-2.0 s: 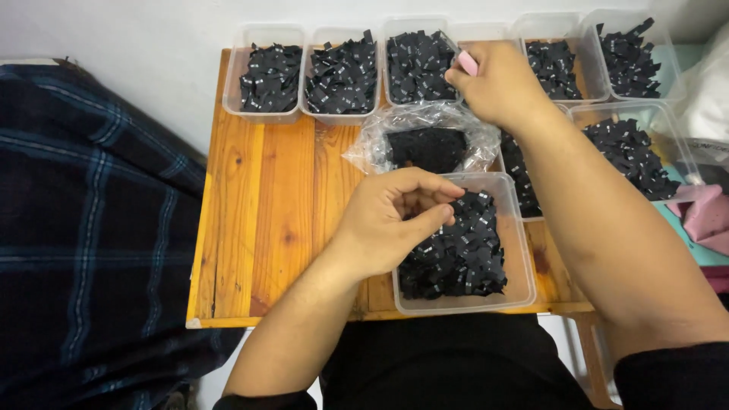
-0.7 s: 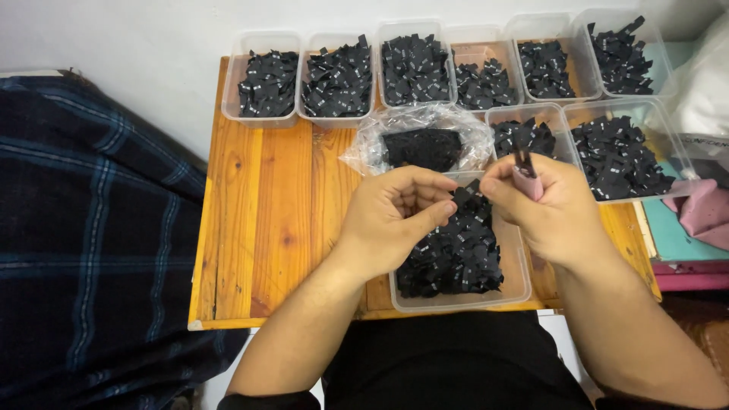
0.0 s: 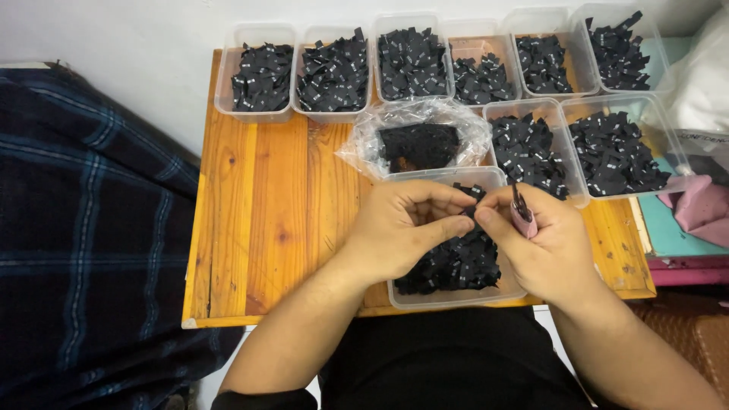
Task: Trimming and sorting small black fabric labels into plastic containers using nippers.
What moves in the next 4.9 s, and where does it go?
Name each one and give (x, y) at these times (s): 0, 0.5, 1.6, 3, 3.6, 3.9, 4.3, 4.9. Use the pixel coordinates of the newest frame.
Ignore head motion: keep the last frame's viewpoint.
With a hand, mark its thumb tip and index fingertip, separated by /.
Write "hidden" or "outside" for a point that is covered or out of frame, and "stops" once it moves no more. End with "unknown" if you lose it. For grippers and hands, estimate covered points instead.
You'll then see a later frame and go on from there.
pink-handled thread nippers: (522, 213) (495, 219) (486, 227) (491, 216) (522, 211) (548, 193) (687, 83) (657, 74)
small black fabric label: (472, 212) (463, 203) (469, 215) (473, 209) (476, 209) (500, 192) hidden hidden
left hand: (472, 222)/(470, 199) (461, 208)/(463, 202) (465, 218)/(468, 211) (464, 213)/(466, 208) (466, 219)/(475, 192) (455, 243)/(468, 226) (431, 239)/(449, 243) (444, 220)/(463, 201)
right hand: (479, 208)/(479, 206) (499, 223)/(475, 230) (487, 233)/(475, 232) (503, 222)/(479, 240) (483, 209)/(483, 205) (511, 189)/(514, 192) (653, 81)/(651, 88) (636, 81)/(636, 89)

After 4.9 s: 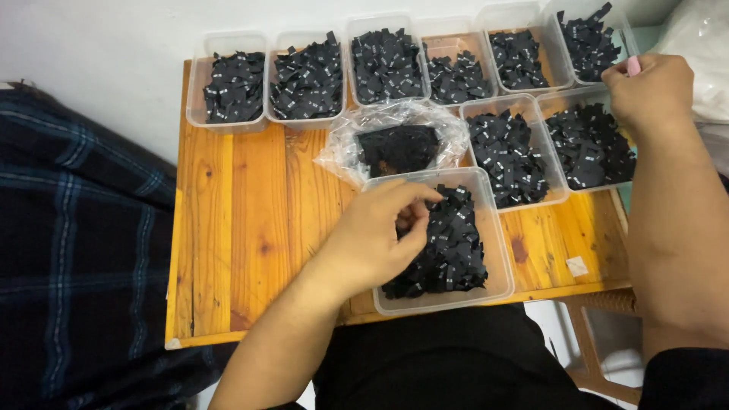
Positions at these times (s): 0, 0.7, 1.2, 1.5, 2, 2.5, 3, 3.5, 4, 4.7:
pink-handled thread nippers: (632, 64) (511, 216) (503, 214) (500, 224) (506, 215) (502, 213) (469, 217) (466, 218) (465, 218) (483, 210)
small black fabric label: hidden hidden (450, 216) (445, 210) (454, 214) (449, 201) (446, 204) (445, 207) (445, 208) (453, 208)
left hand: (425, 221)/(443, 201) (437, 235)/(445, 198) (438, 226)/(449, 196) (444, 227)/(452, 195) (454, 227)/(449, 207) (441, 207)/(442, 191) (438, 203)/(440, 196) (439, 207)/(443, 203) (440, 208)/(443, 207) (445, 215)/(448, 201)
right hand: (612, 72)/(613, 79) (466, 231)/(461, 213) (464, 216)/(461, 211) (458, 216)/(454, 209) (468, 218)/(468, 207) (468, 212)/(463, 200) (465, 219)/(454, 216) (465, 223)/(454, 223) (463, 225)/(454, 226) (481, 217)/(468, 213)

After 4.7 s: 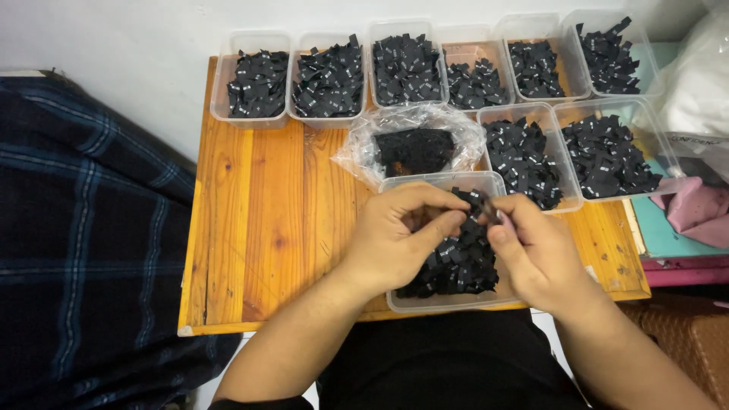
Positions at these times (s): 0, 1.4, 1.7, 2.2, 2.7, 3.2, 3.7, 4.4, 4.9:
pink-handled thread nippers: (498, 215) (527, 219) (529, 222) (489, 225) (485, 228) (483, 227) (514, 206) (552, 187) (570, 177)
left hand: (462, 217)/(465, 204) (471, 224)/(472, 210) (469, 218)/(471, 206) (461, 211)/(466, 208) (463, 218)/(468, 216) (464, 218)/(467, 216) (464, 216)/(471, 200) (447, 234)/(450, 228) (432, 241)/(447, 244)
right hand: (496, 222)/(482, 217) (483, 219)/(482, 211) (486, 221)/(486, 210) (489, 231)/(475, 231) (484, 233)/(474, 236) (484, 228)/(473, 239) (503, 214)/(493, 214) (532, 184)/(535, 189) (547, 180)/(547, 192)

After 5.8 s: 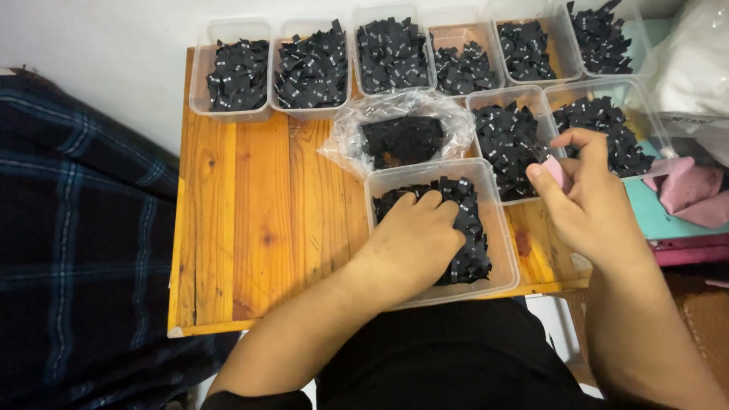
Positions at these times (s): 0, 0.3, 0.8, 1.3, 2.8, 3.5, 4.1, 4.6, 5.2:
pink-handled thread nippers: (551, 169) (557, 171) (555, 177) (556, 179) (548, 192) (536, 189) (534, 184) (533, 181) (535, 178)
small black fabric label: hidden hidden hidden hidden (519, 178) (538, 173) (538, 173) (539, 171) (536, 164)
left hand: (435, 243)/(439, 255) (454, 239)/(446, 244) (460, 222)/(472, 196) (458, 206)/(466, 175) (509, 180)/(519, 169) (531, 170)/(538, 167) (534, 166)/(540, 165) (535, 163)/(540, 161) (527, 162)/(533, 157)
right hand: (535, 171)/(557, 150) (540, 173)/(546, 139) (529, 177)/(543, 181) (522, 188)/(517, 176) (553, 197)/(521, 193) (544, 192)/(516, 204) (547, 188)/(518, 199) (546, 183)/(520, 200) (547, 180)/(522, 199)

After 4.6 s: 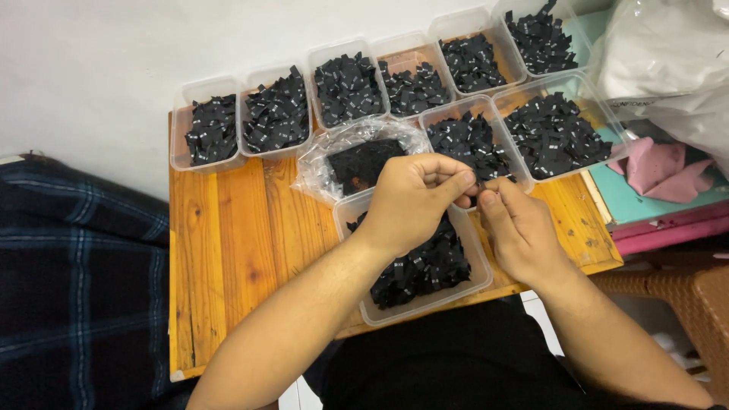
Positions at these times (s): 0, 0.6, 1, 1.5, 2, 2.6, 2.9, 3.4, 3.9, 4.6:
pink-handled thread nippers: (483, 189) (486, 186) (508, 188) (505, 192) (521, 189) (476, 211) (493, 188) (443, 92) (373, 76) (457, 140)
small black fabric label: (477, 181) (475, 175) (461, 184) (442, 195) (423, 207) (436, 216) (454, 193) (421, 112) hidden hidden
left hand: (472, 175)/(478, 172) (466, 174)/(472, 168) (431, 195)/(437, 189) (429, 221)/(431, 210) (421, 219)/(413, 179) (426, 223)/(427, 190) (415, 250)/(423, 237) (404, 250)/(405, 264) (398, 259)/(395, 261) (384, 232)/(396, 238)
right hand: (494, 190)/(475, 208) (495, 186)/(478, 207) (499, 191)/(512, 170) (495, 195)/(502, 151) (490, 187)/(497, 180) (445, 215)/(445, 208) (463, 182)/(466, 178) (416, 106)/(420, 107) (366, 94)/(364, 100) (430, 148)/(417, 139)

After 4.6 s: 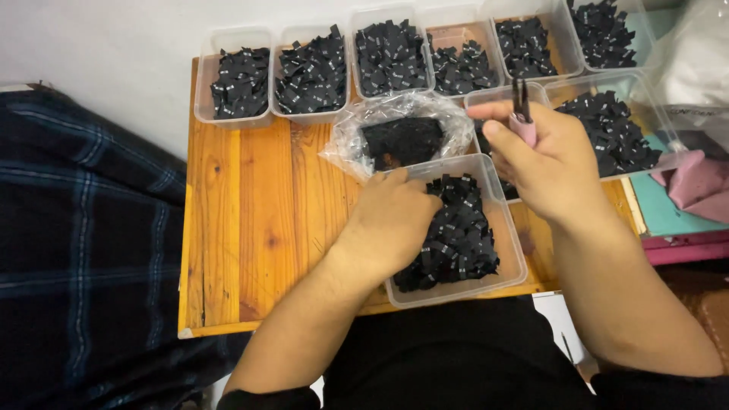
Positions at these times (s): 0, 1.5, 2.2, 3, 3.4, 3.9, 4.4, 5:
pink-handled thread nippers: (522, 122) (523, 192) (527, 190) (531, 192) (528, 205) (551, 192) (539, 200) (541, 205)
small black fabric label: hidden (474, 194) (476, 193) hidden hidden (491, 198) (485, 200) (482, 208)
left hand: (417, 212)/(428, 220) (471, 201)/(474, 191) (472, 196)/(473, 187) (486, 202)/(490, 199) (484, 223)/(497, 246) (472, 205)/(479, 187) (480, 205)/(478, 192) (481, 212)/(482, 199)
right hand: (492, 127)/(475, 117) (481, 197)/(481, 196) (485, 191)/(486, 186) (503, 196)/(490, 196) (495, 226)/(482, 217) (503, 196)/(504, 196) (487, 207)/(485, 195) (488, 211)/(488, 203)

